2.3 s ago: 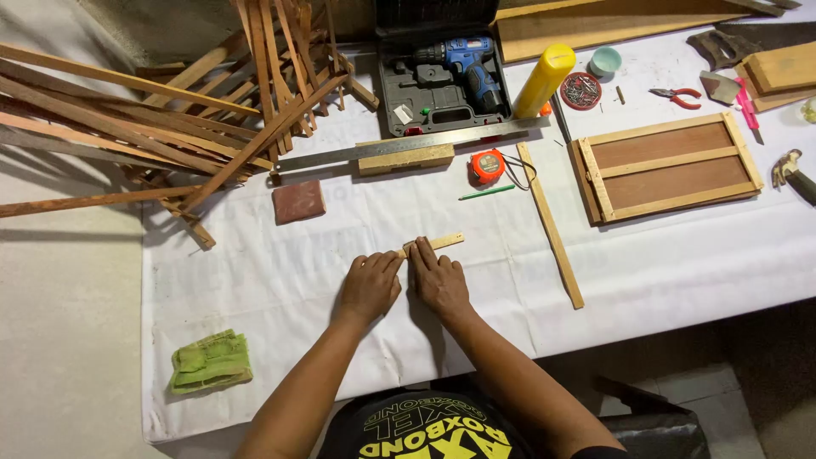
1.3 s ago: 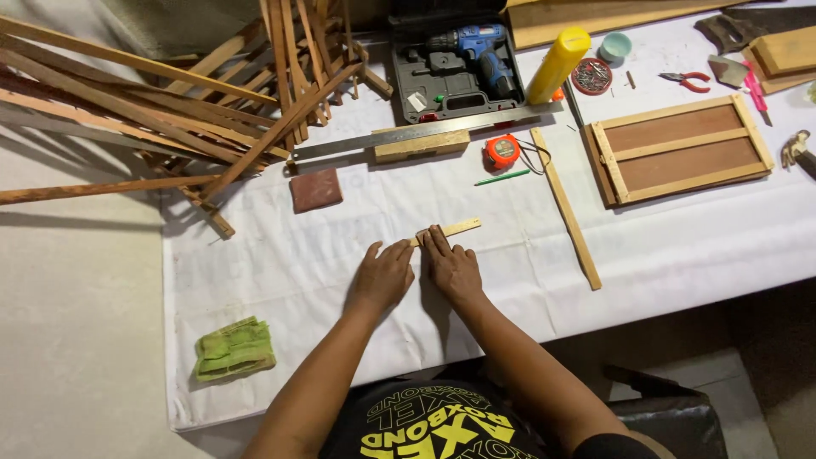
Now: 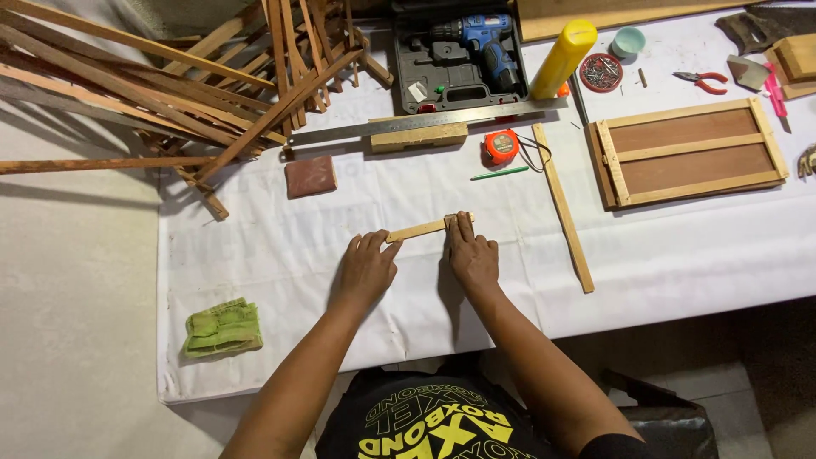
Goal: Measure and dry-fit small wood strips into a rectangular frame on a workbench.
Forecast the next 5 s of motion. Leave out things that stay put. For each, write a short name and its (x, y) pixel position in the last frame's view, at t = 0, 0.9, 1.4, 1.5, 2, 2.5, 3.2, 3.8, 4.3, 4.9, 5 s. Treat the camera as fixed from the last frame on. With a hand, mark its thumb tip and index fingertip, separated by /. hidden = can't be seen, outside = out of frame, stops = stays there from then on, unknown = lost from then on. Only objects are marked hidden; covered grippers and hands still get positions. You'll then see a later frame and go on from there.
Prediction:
short wood strip: (428, 228) (430, 226) (444, 220) (442, 221) (445, 225) (441, 224) (444, 221) (440, 225) (441, 238) (432, 226) (431, 227)
brown sandpaper piece: (456, 221) (464, 219) (416, 228) (434, 221) (416, 231) (467, 218) (414, 228) (455, 226) (449, 273) stops
left hand: (390, 262)/(397, 240) (386, 262)/(390, 237) (396, 262)/(402, 233) (396, 263)/(401, 235) (397, 260)/(403, 234) (392, 262)/(400, 234) (396, 259)/(403, 232) (402, 254)/(397, 230) (411, 239)/(410, 237) (411, 232)/(409, 227) (411, 231)/(408, 228)
right hand: (456, 246)/(453, 217) (462, 239)/(462, 214) (421, 252)/(418, 227) (439, 247)/(432, 221) (423, 258)/(417, 229) (468, 244)/(461, 213) (419, 254)/(415, 226) (467, 260)/(454, 229) (462, 238)/(459, 228) (460, 228)/(456, 225) (459, 228)/(455, 223)

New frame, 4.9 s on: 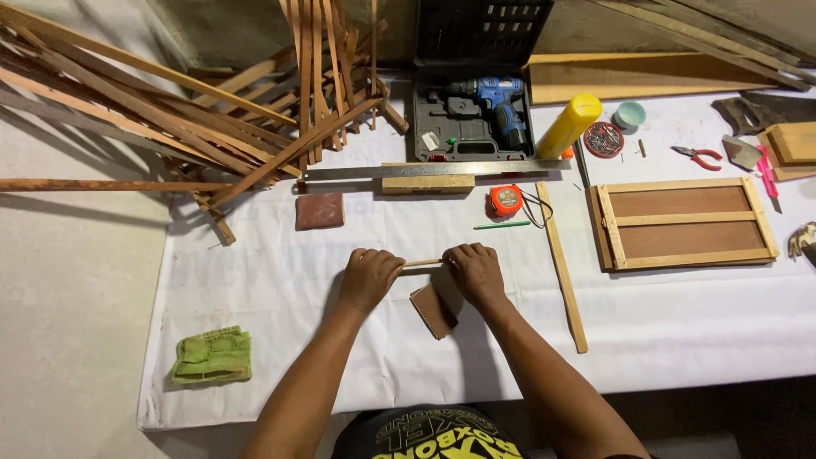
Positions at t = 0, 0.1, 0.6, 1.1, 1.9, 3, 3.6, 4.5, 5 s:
short wood strip: (422, 264) (421, 264) (407, 247) (419, 255) (414, 257) (445, 266) (541, 276) (667, 261) (738, 283)
left hand: (401, 268)/(400, 263) (401, 267)/(399, 264) (432, 294)/(428, 251) (408, 268)/(407, 244) (402, 269)/(399, 250) (423, 275)/(418, 260) (531, 287)/(520, 272) (654, 269)/(650, 257) (738, 291)/(739, 287)
right hand: (449, 268)/(445, 264) (448, 268)/(444, 262) (438, 251)/(434, 247) (442, 249)/(437, 243) (439, 262)/(440, 252) (489, 268)/(475, 262) (585, 280)/(579, 267) (715, 267)/(711, 254) (781, 286)/(776, 274)

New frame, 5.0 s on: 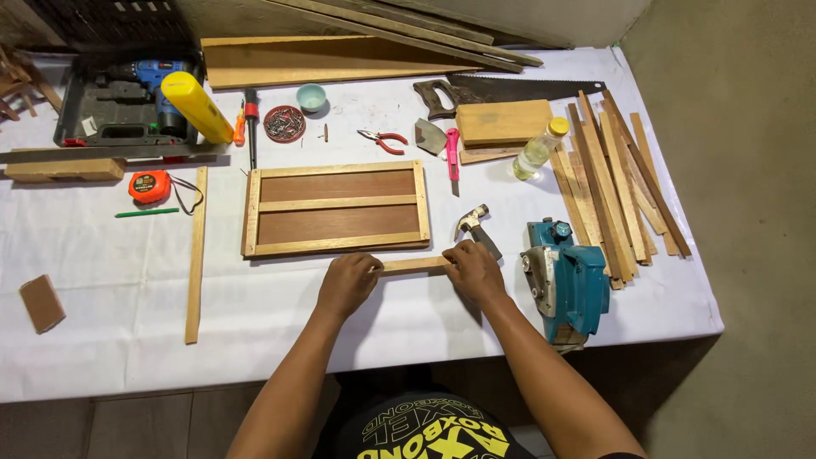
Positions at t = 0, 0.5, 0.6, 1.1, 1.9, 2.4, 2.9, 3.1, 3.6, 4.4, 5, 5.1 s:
short wood strip: (413, 265) (419, 262) (414, 263) (443, 263) stops
long wood strip: (196, 254) (196, 254) (196, 254) (196, 254) (211, 268) (222, 259) (237, 251) (215, 246) (129, 251) (81, 280) (57, 272) (58, 271)
left hand: (378, 273)/(377, 268) (385, 271)/(386, 265) (384, 272)/(382, 263) (299, 267)/(295, 256) (158, 278)/(158, 264) (151, 276)/(155, 262) (210, 257)/(218, 240) (202, 250)/(214, 243) (109, 257)/(115, 256) (67, 272)/(74, 270) (56, 272)/(70, 263) (51, 277)/(63, 264)
right hand: (445, 266)/(446, 254) (452, 265)/(451, 253) (446, 263)/(446, 251) (327, 252)/(328, 241) (171, 269)/(169, 258) (184, 267)/(190, 253) (218, 255)/(227, 237) (192, 254)/(203, 232) (118, 269)/(123, 255) (60, 284)/(77, 260) (73, 271)/(74, 261) (77, 269)/(77, 259)

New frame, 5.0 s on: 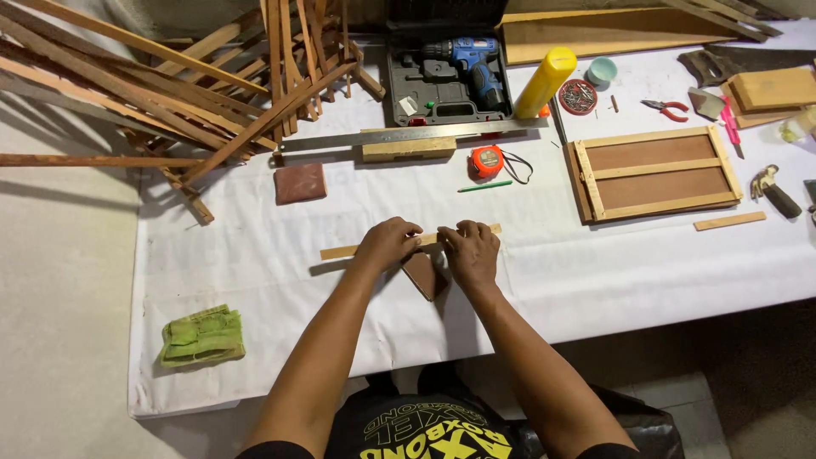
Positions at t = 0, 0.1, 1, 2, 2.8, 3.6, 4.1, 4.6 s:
long wood strip: (413, 241) (416, 240) (417, 232) (416, 234) (410, 234) (400, 236) (408, 231) (395, 234)
brown sandpaper piece: (425, 275) (425, 275) (429, 261) (394, 236) (452, 227) (471, 224) (384, 232) (472, 224)
left hand: (419, 241)/(419, 232) (417, 246)/(419, 233) (419, 254)/(411, 251) (380, 266)/(380, 237) (369, 265)/(372, 238) (365, 273)/(364, 240) (369, 259)/(372, 236) (356, 269)/(359, 238)
right hand: (441, 239)/(441, 230) (444, 237)/(442, 228) (431, 259)/(437, 245) (395, 266)/(394, 235) (443, 254)/(451, 225) (462, 248)/(471, 222) (384, 264)/(388, 234) (465, 244)/(472, 221)

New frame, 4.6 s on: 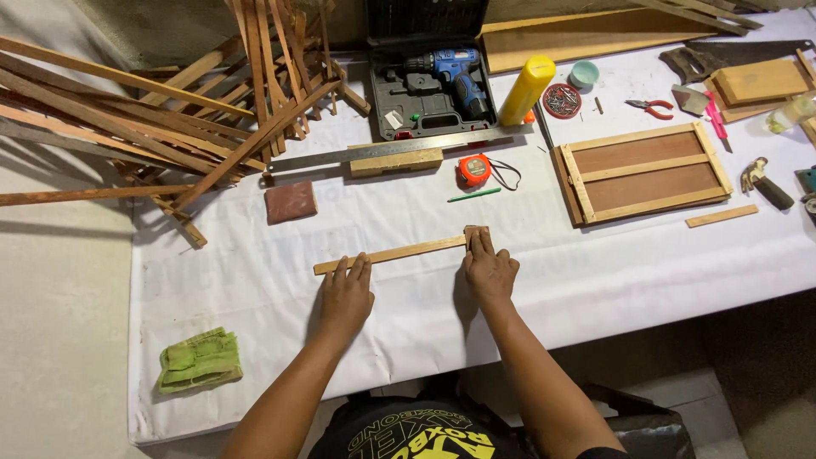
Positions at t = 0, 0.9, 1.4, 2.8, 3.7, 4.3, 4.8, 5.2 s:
long wood strip: (400, 252) (401, 253) (417, 256) (400, 259) (407, 259) (410, 256) (407, 260) (431, 260)
brown sandpaper piece: (476, 236) (472, 237) (394, 260) (473, 240) (469, 243) (385, 258) (466, 248) (423, 259)
left hand: (364, 291)/(365, 259) (363, 288)/(365, 259) (376, 286)/(379, 262) (360, 295)/(366, 265) (367, 296)/(371, 266) (369, 289)/(373, 261) (375, 293)/(369, 267) (427, 280)/(412, 258)
right hand: (470, 256)/(476, 232) (472, 260)/(473, 236) (393, 285)/(392, 260) (475, 261)/(476, 238) (469, 261)/(468, 241) (391, 280)/(386, 259) (466, 266)/(465, 246) (430, 281)/(423, 257)

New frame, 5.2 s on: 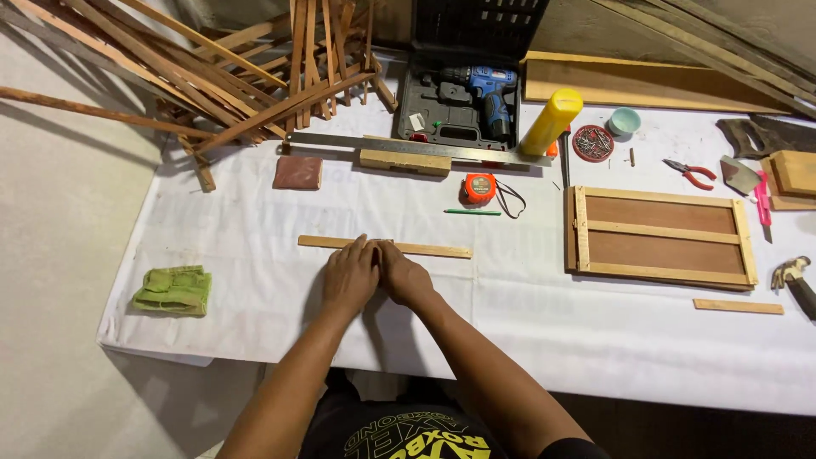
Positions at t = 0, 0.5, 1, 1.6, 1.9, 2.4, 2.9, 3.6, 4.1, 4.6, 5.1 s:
brown sandpaper piece: (381, 246) (373, 248) (307, 237) (360, 240) (310, 240) (370, 240) (312, 238) (377, 241) (317, 239) (372, 244) (304, 238)
left hand: (376, 266)/(370, 241) (393, 273)/(383, 244) (340, 266)/(314, 231) (383, 285)/(368, 240) (343, 274)/(319, 235) (396, 284)/(379, 239) (343, 276)/(320, 234) (398, 284)/(385, 239) (350, 278)/(327, 236) (397, 289)/(382, 244) (335, 272)/(312, 234)
right hand: (381, 268)/(383, 244) (404, 272)/(401, 246) (413, 266)/(406, 243) (391, 271)/(390, 242) (416, 267)/(411, 242) (398, 262)/(397, 243) (416, 265)/(410, 243) (406, 266)/(402, 245) (411, 266)/(406, 242) (410, 268)/(401, 246) (408, 261)/(406, 244)

